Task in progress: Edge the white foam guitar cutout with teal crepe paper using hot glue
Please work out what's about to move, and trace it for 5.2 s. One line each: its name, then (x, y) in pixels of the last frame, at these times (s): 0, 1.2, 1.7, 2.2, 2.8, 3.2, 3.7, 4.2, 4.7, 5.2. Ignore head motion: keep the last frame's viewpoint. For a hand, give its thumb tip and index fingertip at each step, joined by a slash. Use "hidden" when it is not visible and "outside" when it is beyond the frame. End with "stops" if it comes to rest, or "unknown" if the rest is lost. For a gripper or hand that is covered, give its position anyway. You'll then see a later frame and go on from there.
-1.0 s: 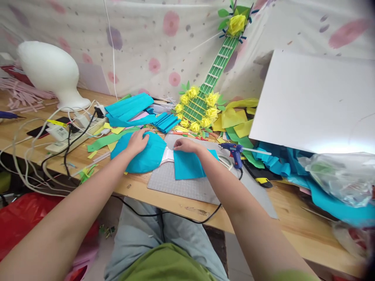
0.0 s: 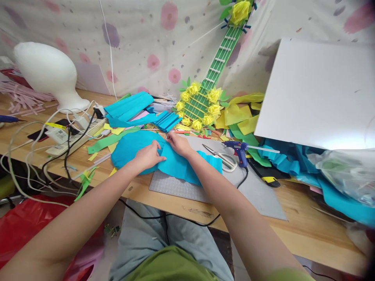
left hand: (165, 158)/(159, 149) (165, 160)/(160, 153) (164, 162)/(159, 154) (163, 165)/(160, 156) (162, 166)/(160, 158) (162, 165)/(160, 158) (163, 166)/(161, 157) (162, 166)/(162, 154) (163, 166)/(165, 150) (154, 139)/(153, 135)
right hand: (167, 140)/(167, 139) (167, 141)/(168, 139) (167, 141)/(169, 139) (167, 142)/(168, 140) (167, 142)/(169, 140) (171, 140)/(172, 139) (171, 147)/(166, 139) (170, 148)/(167, 139) (166, 147)/(166, 142) (163, 149)/(164, 142)

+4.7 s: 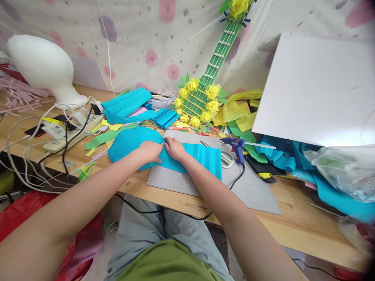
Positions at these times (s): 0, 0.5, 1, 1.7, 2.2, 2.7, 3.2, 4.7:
left hand: (160, 162)/(162, 147) (151, 135)/(150, 131) (145, 130)/(142, 140) stops
right hand: (164, 143)/(164, 139) (160, 145)/(162, 138) (167, 139)/(164, 135) (169, 146)/(163, 139) (173, 152)/(164, 142) (171, 156)/(161, 138) (170, 157)/(161, 138) (156, 160)/(163, 144)

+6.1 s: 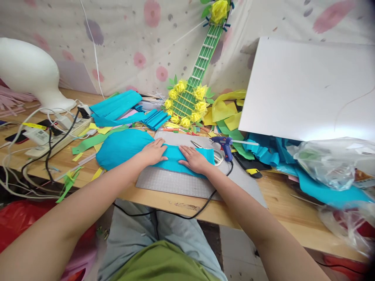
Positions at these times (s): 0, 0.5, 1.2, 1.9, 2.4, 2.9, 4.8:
blue hot glue gun: (224, 144) (224, 144) (224, 144) (224, 144) (224, 144) (224, 144) (241, 138)
rectangular teal crepe paper strip: (183, 159) (183, 159) (183, 159) (181, 160) (181, 160) (181, 160) (181, 146)
left hand: (167, 158)/(166, 147) (175, 160)/(175, 148) (168, 144)/(168, 137) (167, 154)/(165, 145) (169, 157)/(166, 144) (170, 159)/(165, 144) (181, 145)/(181, 150)
right hand: (178, 163)/(178, 148) (180, 163)/(181, 147) (181, 164)/(183, 147) (181, 163)/(182, 147) (186, 163)/(187, 148) (185, 162)/(186, 148) (233, 141)/(234, 143)

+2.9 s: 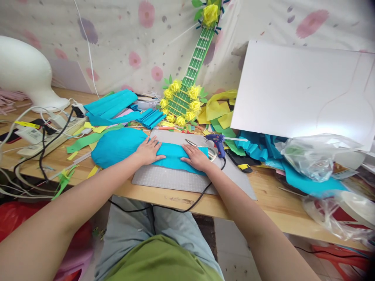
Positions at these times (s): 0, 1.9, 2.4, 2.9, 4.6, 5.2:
blue hot glue gun: (217, 141) (232, 135) (181, 143) (168, 142) (206, 143) (210, 142)
rectangular teal crepe paper strip: (176, 157) (176, 143) (148, 140) hidden (142, 142) (142, 142)
left hand: (165, 156)/(161, 143) (175, 142)/(175, 148) (137, 133)/(138, 132) unknown
right hand: (180, 159)/(181, 146) (224, 138)/(226, 140) (180, 148)/(186, 152) (164, 146)/(171, 149) (203, 148)/(208, 150) (207, 146)/(213, 149)

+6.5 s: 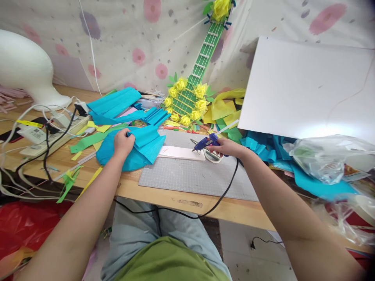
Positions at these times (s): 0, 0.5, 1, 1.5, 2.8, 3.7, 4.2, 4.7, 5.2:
blue hot glue gun: (207, 142) (196, 141) (182, 141) (175, 138) (217, 140) (225, 130) (220, 133) (223, 135) (223, 135)
rectangular teal crepe paper strip: (148, 142) (147, 142) (148, 142) (147, 143) (147, 142) (148, 142) (148, 143) (162, 135) (183, 147)
white-handled scissors: (209, 153) (209, 153) (209, 153) hidden (212, 153) (213, 143) (217, 142) stops
left hand: (131, 136)/(131, 136) (131, 136)/(132, 136) (130, 137)/(131, 136) (131, 136)/(132, 136) (131, 136)/(132, 136) (131, 137)/(131, 137) (131, 135)/(132, 136) (151, 132)/(155, 132) (173, 146)/(179, 145)
right hand: (206, 147)/(210, 149) (195, 146)/(199, 147) (182, 146)/(185, 147) (174, 144)/(178, 145) (212, 143)/(213, 143) (218, 132)/(220, 132) (214, 135)/(217, 136) (202, 133)/(201, 136) (185, 137)/(188, 135)

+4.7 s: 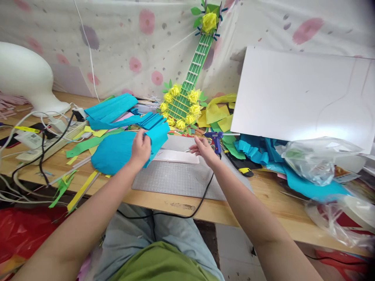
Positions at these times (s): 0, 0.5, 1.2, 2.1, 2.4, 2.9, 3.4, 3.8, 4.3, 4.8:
rectangular teal crepe paper strip: (156, 139) (176, 151) (184, 157) (182, 160) stops
left hand: (145, 136)/(148, 136) (166, 150)/(172, 149) (160, 150)/(161, 146) (163, 149)/(165, 143) (176, 156)/(174, 147) (175, 156)/(174, 148) (177, 159)/(179, 151) (180, 160)/(181, 149) (181, 161)/(182, 151) (164, 154)/(164, 147)
right hand: (195, 136)/(194, 140) (179, 141)/(182, 139) (201, 145)/(205, 141) (203, 152)/(206, 151) (203, 152)/(206, 152) (175, 156)/(175, 148) (183, 158)/(186, 147) (186, 158)/(188, 148) (189, 159)/(191, 148) (186, 158)/(188, 146)

